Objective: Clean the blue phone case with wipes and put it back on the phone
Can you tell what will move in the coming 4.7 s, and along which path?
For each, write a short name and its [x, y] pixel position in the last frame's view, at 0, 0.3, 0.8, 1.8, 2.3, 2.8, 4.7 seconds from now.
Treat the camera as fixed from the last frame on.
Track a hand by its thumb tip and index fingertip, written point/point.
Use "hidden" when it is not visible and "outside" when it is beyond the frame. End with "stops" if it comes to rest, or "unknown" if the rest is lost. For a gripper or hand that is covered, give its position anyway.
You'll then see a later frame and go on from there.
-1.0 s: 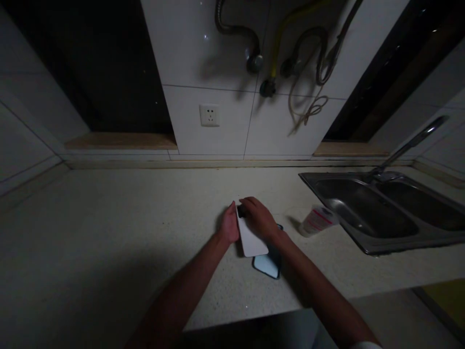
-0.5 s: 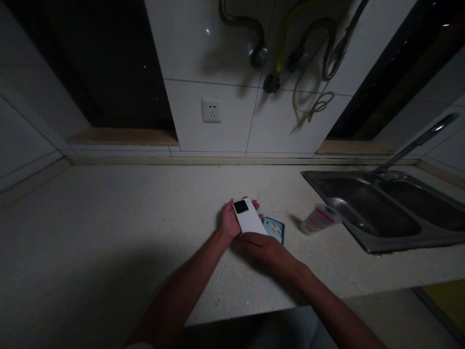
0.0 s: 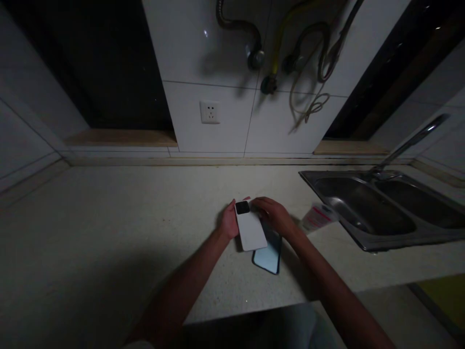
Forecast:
white smartphone with black screen: [250, 226] [251, 230] [249, 227] [268, 228] [261, 239] [267, 243] [270, 230]
blue phone case: [268, 252] [268, 252] [268, 252] [268, 252] [268, 252] [278, 245] [272, 232]
crumpled white wipe: hidden hidden [255, 244] [280, 258] [293, 265] hidden [290, 251]
left hand: [237, 200]/[250, 199] [240, 202]/[249, 202] [236, 198]/[251, 199] [260, 215]/[259, 211] [261, 222]/[253, 215] [264, 228]/[258, 217] [264, 215]/[263, 223]
right hand: [260, 210]/[248, 204] [245, 209]/[232, 204] [265, 248]/[255, 251] [277, 234]/[269, 234] [292, 235]/[288, 231] [279, 238]/[276, 238] [275, 223]/[271, 226]

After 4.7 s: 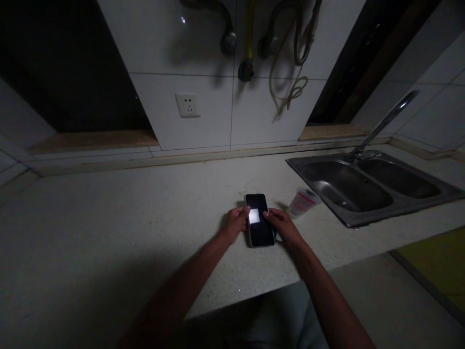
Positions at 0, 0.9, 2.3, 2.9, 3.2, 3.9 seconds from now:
white smartphone with black screen: [259, 220] [253, 210] [250, 221] [245, 226] stops
blue phone case: [260, 222] [253, 213] [250, 223] [245, 228] stops
crumpled white wipe: [279, 238] [278, 239] [275, 246] hidden hidden [274, 211]
left hand: [252, 206]/[253, 214] [239, 196]/[242, 201] [243, 204]/[241, 211] [241, 209]/[237, 206] [238, 206]/[235, 204] [227, 202]/[225, 206]
right hand: [263, 213]/[261, 217] [261, 221]/[260, 212] [257, 222]/[262, 228] [251, 225]/[258, 232] [251, 223]/[257, 231] [250, 233]/[248, 236]

